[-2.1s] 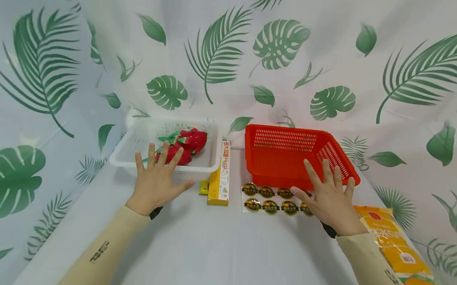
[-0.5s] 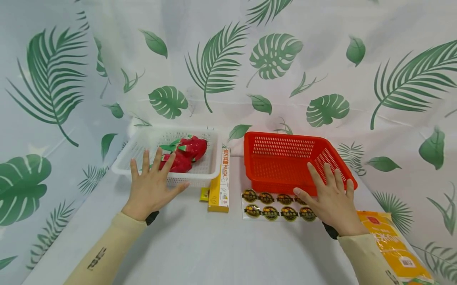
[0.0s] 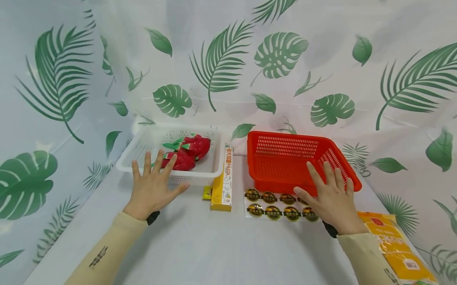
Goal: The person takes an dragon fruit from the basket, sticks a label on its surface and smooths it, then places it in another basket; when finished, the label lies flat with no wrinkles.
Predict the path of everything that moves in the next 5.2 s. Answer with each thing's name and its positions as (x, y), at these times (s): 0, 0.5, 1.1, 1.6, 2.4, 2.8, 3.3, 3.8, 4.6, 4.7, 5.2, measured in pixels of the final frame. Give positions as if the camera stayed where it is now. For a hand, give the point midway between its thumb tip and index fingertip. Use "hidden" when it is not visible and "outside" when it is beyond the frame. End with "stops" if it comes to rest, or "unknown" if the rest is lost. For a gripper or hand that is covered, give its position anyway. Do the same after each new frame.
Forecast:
red dragon fruit with green tips: (181, 161) (181, 161) (181, 161) (181, 161) (181, 161) (181, 161) (174, 161) (175, 160) (181, 151) (183, 151) (206, 176)
right hand: (309, 175) (306, 174) (297, 173) (281, 167) (203, 155) (184, 156) (178, 157) (180, 154) (190, 144) (192, 146) (216, 172)

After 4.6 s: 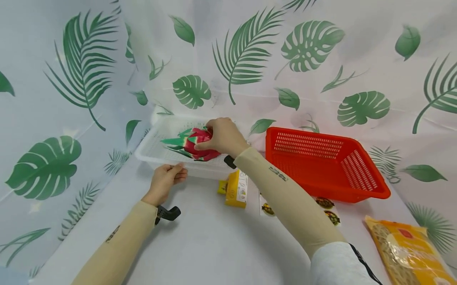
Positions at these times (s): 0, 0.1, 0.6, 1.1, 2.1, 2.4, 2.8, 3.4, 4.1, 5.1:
red dragon fruit with green tips: (200, 145) (203, 146) (225, 173) (254, 218) (285, 256) (286, 258) stops
left hand: (192, 166) (191, 165) (191, 166) (192, 166) (193, 165) (192, 165) (192, 165) (201, 169) (266, 194) (273, 196)
right hand: (208, 139) (211, 140) (235, 169) (265, 212) (298, 254) (297, 258) (293, 260) (299, 254) (302, 250) (306, 230)

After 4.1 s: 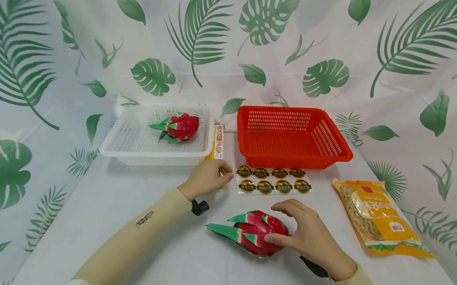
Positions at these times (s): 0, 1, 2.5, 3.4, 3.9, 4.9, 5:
round gold and black label: (244, 171) (244, 171) (249, 170) (248, 171) (255, 171) (275, 192) (276, 196)
left hand: (240, 175) (248, 176) (251, 177) (251, 176) (251, 174) (274, 190) (276, 198)
right hand: (274, 221) (277, 203) (271, 174) (262, 171) (271, 171) (290, 190) (292, 193)

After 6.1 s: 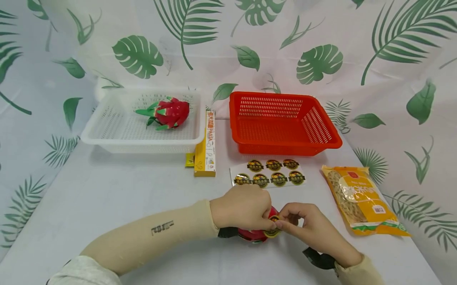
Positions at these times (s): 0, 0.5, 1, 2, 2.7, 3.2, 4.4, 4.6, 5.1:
red dragon fruit with green tips: (256, 230) (256, 230) (256, 230) (256, 230) (256, 230) (255, 232) (254, 223) (254, 219) (254, 218)
round gold and black label: (272, 227) (273, 226) (273, 227) (273, 229) (273, 228) (272, 227) (273, 222) (273, 218) (272, 215)
left hand: (270, 222) (271, 221) (272, 217) (268, 219) (268, 225) (270, 217) (268, 216) (268, 212) (268, 210)
right hand: (283, 224) (283, 223) (285, 224) (286, 219) (288, 226) (288, 220) (302, 149) stops

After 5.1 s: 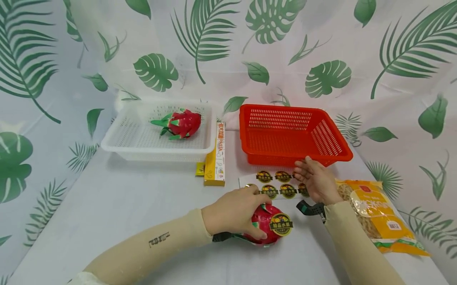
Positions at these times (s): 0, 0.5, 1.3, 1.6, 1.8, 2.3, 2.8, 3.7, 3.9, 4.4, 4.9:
red dragon fruit with green tips: (263, 224) (262, 224) (270, 195) (274, 168) (276, 148) (284, 129) (285, 132) (283, 136) stops
round gold and black label: (281, 225) (281, 225) (288, 197) (293, 169) (294, 150) (299, 130) (300, 132) (297, 134) (297, 134) (296, 140) (295, 140)
left hand: (276, 220) (276, 220) (284, 192) (287, 166) (290, 146) (298, 126) (300, 128) (296, 132) (296, 130) (296, 132) (299, 127)
right hand: (309, 159) (292, 200) (305, 157) (306, 157) (304, 158) stops

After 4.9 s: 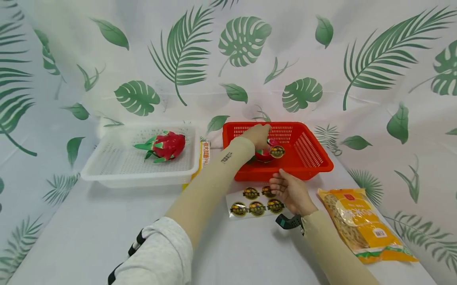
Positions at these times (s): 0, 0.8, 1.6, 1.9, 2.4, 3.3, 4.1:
left hand: (278, 140) (227, 162) (159, 177) (155, 175) stops
right hand: (283, 172) (274, 170) (228, 150) (202, 137) (178, 132) (174, 143) (174, 144)

